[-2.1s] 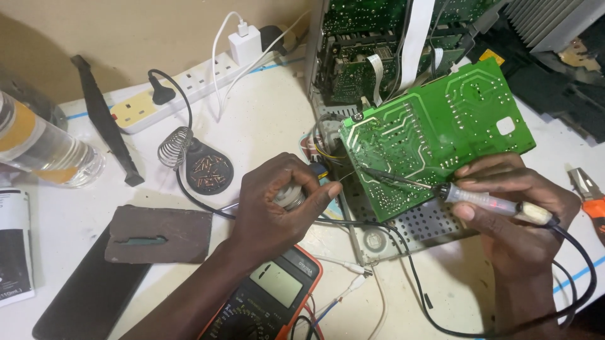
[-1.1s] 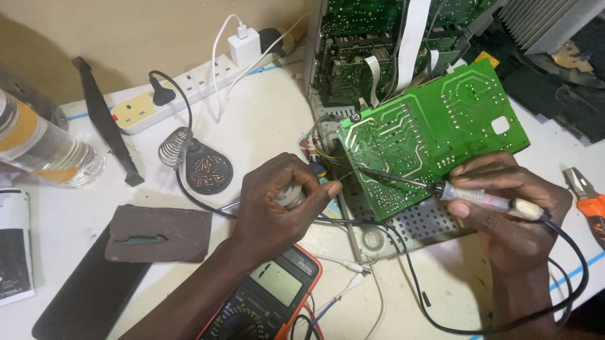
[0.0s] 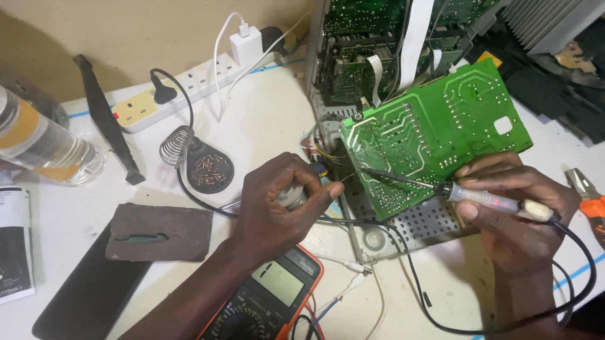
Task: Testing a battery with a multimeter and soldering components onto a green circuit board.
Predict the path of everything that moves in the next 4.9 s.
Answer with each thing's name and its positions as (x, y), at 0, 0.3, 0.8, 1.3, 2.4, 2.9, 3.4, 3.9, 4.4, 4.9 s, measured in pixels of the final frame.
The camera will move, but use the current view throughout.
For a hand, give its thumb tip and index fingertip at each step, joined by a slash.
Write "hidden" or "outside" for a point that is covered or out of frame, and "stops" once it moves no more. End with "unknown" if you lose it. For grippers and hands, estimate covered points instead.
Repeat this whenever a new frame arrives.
soldering iron with clear handle: (467, 195) (464, 195) (463, 196) (488, 186) (514, 176) (521, 174) (517, 165) (492, 176) (475, 173) (457, 177)
spool of solder wire: (292, 196) (293, 196) (293, 196) (293, 190) (366, 271) (321, 196) (337, 178) (325, 163) (316, 161) (309, 161)
orange and black digital multimeter: (261, 304) (261, 304) (261, 304) (261, 304) (261, 304) (236, 306) (226, 261) (211, 256) (202, 272) (202, 272)
left hand: (336, 186)/(316, 203) (338, 185)/(318, 203) (339, 186)/(318, 202) (340, 179)/(320, 196) (402, 239)/(391, 268) (350, 167)/(346, 187) (374, 163)/(370, 173) (355, 159)/(349, 168) (349, 149)/(340, 162) (341, 145)/(332, 159)
right hand: (463, 208)/(471, 183) (457, 209)/(469, 186) (455, 210)/(467, 187) (480, 200)/(494, 173) (508, 191)/(519, 165) (519, 184)/(529, 156) (528, 172)/(525, 157) (506, 185)/(504, 171) (485, 185)/(489, 166) (466, 187)/(472, 168)

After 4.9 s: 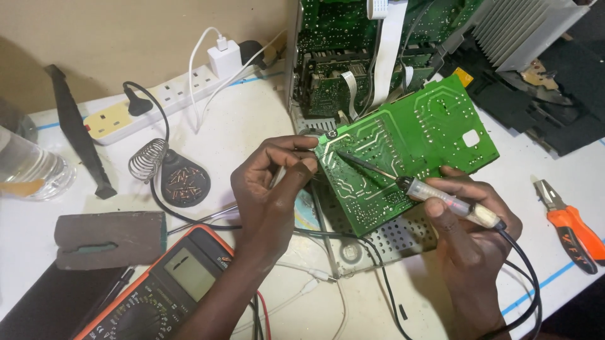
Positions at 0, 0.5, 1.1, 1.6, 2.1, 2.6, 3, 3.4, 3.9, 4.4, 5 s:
soldering iron with clear handle: (425, 193) (424, 193) (435, 191) (432, 192) (432, 192) (437, 192) (433, 191) (455, 188) (444, 191) (460, 188) (482, 183)
spool of solder wire: (278, 178) (279, 178) (285, 176) (287, 177) (286, 176) (290, 178) (289, 178) (292, 180) (297, 185) (307, 205) (306, 206)
left hand: (310, 163)/(300, 176) (313, 162)/(303, 176) (320, 162)/(310, 173) (324, 163)/(315, 174) (325, 163)/(316, 173) (329, 164)/(320, 175) (327, 164)/(320, 175) (332, 167)/(324, 175) (328, 160)/(322, 167) (346, 228)/(312, 173) (319, 230)/(300, 187)
right hand: (433, 203)/(439, 184) (432, 203)/(438, 184) (442, 202)/(449, 183) (437, 203)/(446, 186) (438, 202)/(447, 185) (444, 204)/(451, 184) (440, 202)/(448, 183) (462, 201)/(470, 185) (453, 203)/(460, 184) (467, 197)/(472, 182) (491, 192)/(498, 181)

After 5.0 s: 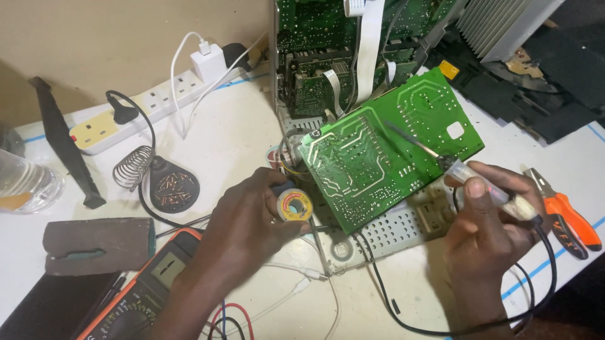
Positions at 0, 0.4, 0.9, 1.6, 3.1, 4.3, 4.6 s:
soldering iron with clear handle: (465, 175) (477, 169) (419, 178) (414, 192) (518, 160) (457, 180) (452, 181)
spool of solder wire: (294, 206) (281, 179) (374, 222) (351, 234) (312, 173) (289, 152) (288, 152)
left hand: (308, 229)/(288, 187) (295, 199)/(273, 168) (377, 238)/(364, 216) (370, 212)/(374, 199) (341, 157)/(341, 165) (322, 154)/(320, 159) (322, 155)/(321, 160)
right hand: (474, 183)/(481, 172) (489, 182)/(491, 164) (379, 223)/(421, 179) (383, 232)/(414, 196) (454, 177)/(494, 156) (466, 186)/(465, 169) (463, 182)/(462, 170)

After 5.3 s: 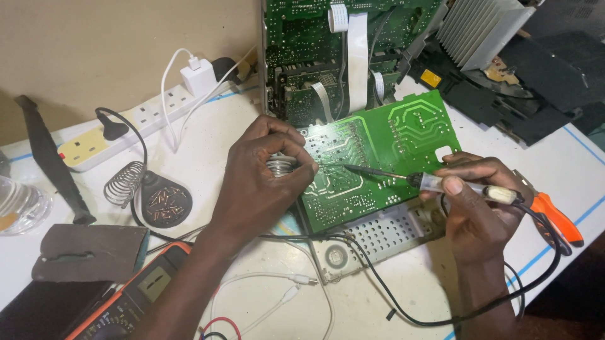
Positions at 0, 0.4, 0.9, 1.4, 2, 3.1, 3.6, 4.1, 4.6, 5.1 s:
soldering iron with clear handle: (439, 184) (438, 184) (438, 185) (438, 184) (426, 190) (423, 189) (427, 192) (426, 191) (425, 191) (417, 191)
left hand: (311, 168)/(312, 171) (311, 168)/(313, 171) (312, 167)/(313, 171) (313, 167)/(313, 171) (299, 167)/(300, 172) (296, 170)/(299, 173) (300, 171)/(301, 174) (301, 170)/(301, 173) (302, 171)/(302, 173) (294, 167)/(296, 172)
right hand: (452, 185)/(449, 177) (453, 184)/(450, 176) (451, 184)/(449, 177) (452, 183)/(450, 176) (437, 187)/(439, 186) (438, 185)/(441, 186) (441, 188)/(445, 187) (440, 186)/(438, 186) (439, 187)/(441, 187) (430, 185)/(434, 188)

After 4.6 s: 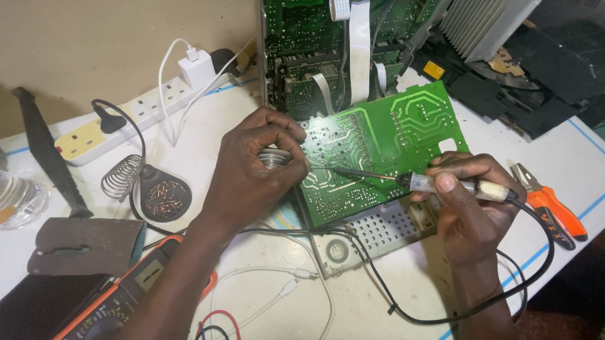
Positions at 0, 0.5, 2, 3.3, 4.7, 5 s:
soldering iron with clear handle: (428, 183) (420, 183) (459, 169) (453, 187) stops
spool of solder wire: (274, 158) (268, 155) (270, 151) (304, 174) stops
left hand: (302, 163)/(303, 165) (294, 159)/(296, 164) (297, 154)/(298, 160) (330, 174)/(326, 182) stops
right hand: (443, 179)/(445, 180) (433, 177)/(437, 181) (464, 173)/(470, 164) (461, 184)/(463, 185) (470, 185)/(470, 188) (466, 185)/(469, 187)

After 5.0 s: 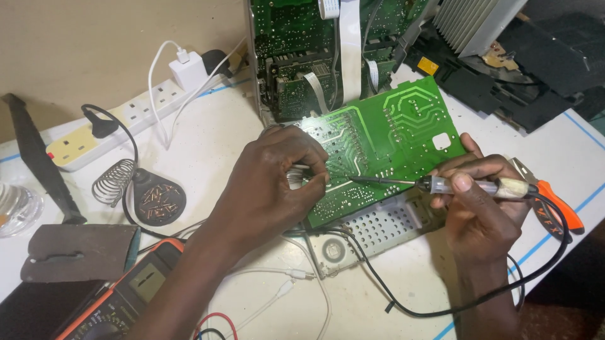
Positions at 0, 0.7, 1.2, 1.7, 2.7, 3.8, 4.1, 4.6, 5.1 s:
soldering iron with clear handle: (448, 186) (449, 186) (449, 187) (449, 187) (457, 185) (463, 199) (452, 200) (449, 200) (447, 200)
spool of solder wire: (297, 176) (296, 176) (296, 175) (297, 176) (290, 174) (315, 178) stops
left hand: (322, 178)/(320, 185) (324, 178)/(320, 185) (324, 179)/(321, 186) (325, 179)/(320, 187) (314, 177)/(313, 185) (342, 166)/(341, 168) (340, 167)/(342, 169) (340, 166)/(338, 173) (338, 164)/(337, 171)
right hand: (459, 181)/(462, 183) (460, 182)/(460, 183) (461, 183)/(459, 183) (458, 184)/(457, 182) (469, 181)/(468, 176) (458, 195)/(464, 182) (462, 201)/(456, 198) (460, 200)/(455, 197) (456, 201)/(454, 196)

